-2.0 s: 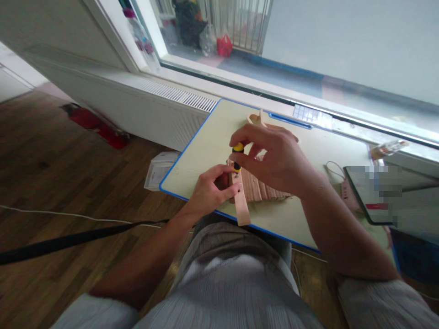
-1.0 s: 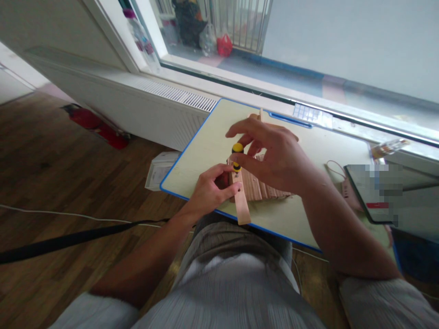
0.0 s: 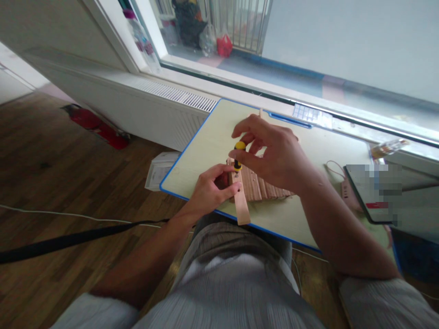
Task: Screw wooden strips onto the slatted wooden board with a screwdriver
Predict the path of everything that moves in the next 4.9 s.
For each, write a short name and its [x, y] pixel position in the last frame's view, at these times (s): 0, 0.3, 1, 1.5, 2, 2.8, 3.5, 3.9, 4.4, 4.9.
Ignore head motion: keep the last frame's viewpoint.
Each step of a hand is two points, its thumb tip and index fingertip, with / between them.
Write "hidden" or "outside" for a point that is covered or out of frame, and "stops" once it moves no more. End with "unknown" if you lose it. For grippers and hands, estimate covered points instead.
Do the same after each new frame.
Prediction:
right hand: [237, 155]/[233, 143] [244, 156]/[230, 150] [238, 159]/[232, 143] [247, 156]/[228, 151] [241, 157]/[235, 148] [241, 157]/[240, 152] [251, 155]/[228, 148] [243, 157]/[236, 152] [242, 156]/[229, 151] [246, 154]/[232, 147]

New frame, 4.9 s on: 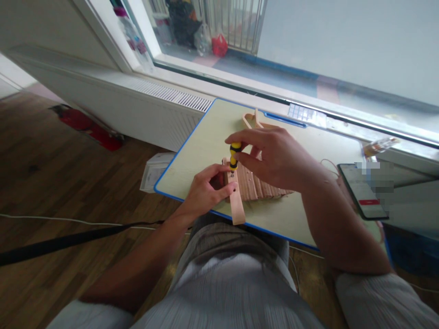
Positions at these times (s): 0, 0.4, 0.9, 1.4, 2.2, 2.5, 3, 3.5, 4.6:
yellow and black screwdriver: [234, 156] [235, 157] [236, 156] [237, 157] [246, 164] [247, 164] [239, 158] [236, 156] [235, 158]
right hand: [240, 154]/[226, 147] [232, 157]/[234, 150] [242, 156]/[223, 146] [235, 157]/[233, 154] [234, 170]/[225, 150] [256, 167]/[240, 153] [244, 158]/[233, 153] [239, 159]/[228, 146] [245, 155]/[232, 148]

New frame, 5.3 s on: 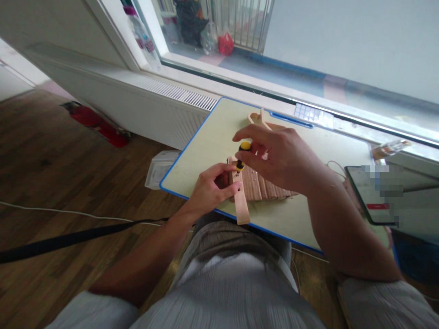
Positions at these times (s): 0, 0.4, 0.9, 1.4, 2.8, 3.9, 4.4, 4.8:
right hand: [243, 155]/[236, 145] [247, 156]/[241, 149] [240, 157]/[237, 145] [251, 153]/[241, 146] [239, 157]/[240, 150] [243, 157]/[234, 148] [239, 158]/[243, 153] [242, 157]/[235, 149]

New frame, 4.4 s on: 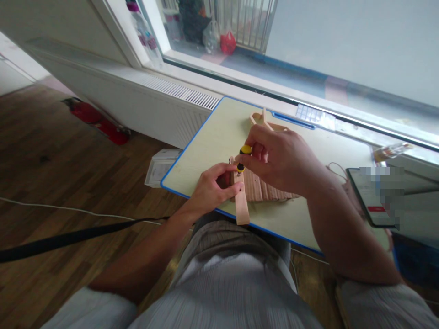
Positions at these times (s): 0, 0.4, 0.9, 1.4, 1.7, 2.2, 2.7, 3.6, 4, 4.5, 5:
yellow and black screwdriver: [244, 157] [243, 156] [243, 157] [242, 157] [243, 158] [245, 156] [242, 159] [243, 157] [244, 157] [251, 158] [325, 177]
wooden hook strip with holes: [241, 195] [241, 195] [241, 195] [240, 196] [240, 195] [241, 195] [240, 194] [240, 195] [241, 194] [243, 194] [273, 193]
left hand: [241, 184]/[237, 173] [241, 184]/[237, 174] [241, 185]/[237, 174] [240, 185]/[237, 173] [241, 185]/[238, 173] [242, 185]/[238, 173] [241, 185]/[237, 176] [241, 185]/[239, 173] [241, 185]/[239, 173] [244, 186]/[244, 171] [272, 191]/[272, 177]
right hand: [242, 158]/[246, 153] [245, 157]/[237, 149] [239, 157]/[244, 153] [245, 162]/[236, 151] [244, 161]/[242, 153] [246, 159]/[241, 149] [241, 159]/[242, 154] [243, 156]/[246, 151] [236, 152]/[249, 153] [243, 164]/[255, 163] [320, 174]/[325, 175]

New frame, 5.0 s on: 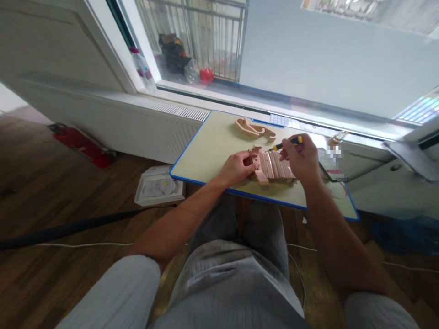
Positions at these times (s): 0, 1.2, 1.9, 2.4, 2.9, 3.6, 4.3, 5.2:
yellow and black screwdriver: [287, 143] [325, 179] [327, 173] [312, 165] [289, 146] [295, 147] [286, 148] [267, 159]
slatted wooden board: [273, 166] [299, 188] [297, 186] [287, 181] [272, 162] [272, 160] [276, 155] [276, 155]
wooden hook strip with holes: [259, 169] [278, 195] [281, 198] [274, 190] [258, 166] [255, 164] [259, 166] [259, 166]
small metal screw: hidden hidden hidden hidden hidden [247, 137] [259, 147] [257, 157]
left hand: [258, 166]/[257, 158] [269, 175]/[279, 169] [289, 165]/[293, 164] [260, 154]/[259, 156] [244, 151]/[243, 153] [248, 137]/[246, 139] [259, 149]/[258, 149] [258, 158]/[256, 158]
right hand: [283, 141]/[287, 144] [325, 173]/[327, 178] [325, 170]/[328, 173] [311, 163]/[314, 165] [288, 144]/[292, 146] [293, 147]/[296, 147] [286, 145]/[288, 149] [265, 162]/[262, 159]

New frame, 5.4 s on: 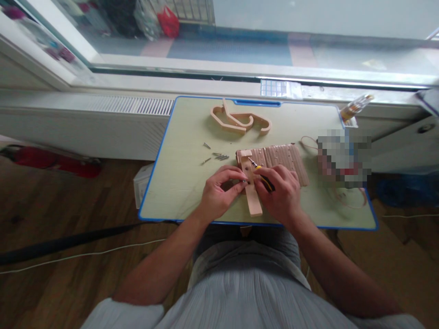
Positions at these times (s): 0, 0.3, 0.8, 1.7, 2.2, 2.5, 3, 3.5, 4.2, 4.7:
yellow and black screwdriver: [262, 175] [264, 178] [265, 176] [263, 178] [267, 175] [267, 173] [277, 176] [270, 171] [266, 175] [259, 173]
right hand: [257, 179]/[254, 174] [258, 179]/[255, 174] [261, 179]/[257, 172] [261, 180]/[256, 173] [265, 180]/[260, 172] [265, 180]/[260, 172] [272, 182]/[270, 172] [265, 181]/[263, 176] [262, 185]/[259, 181] [264, 181]/[256, 180]

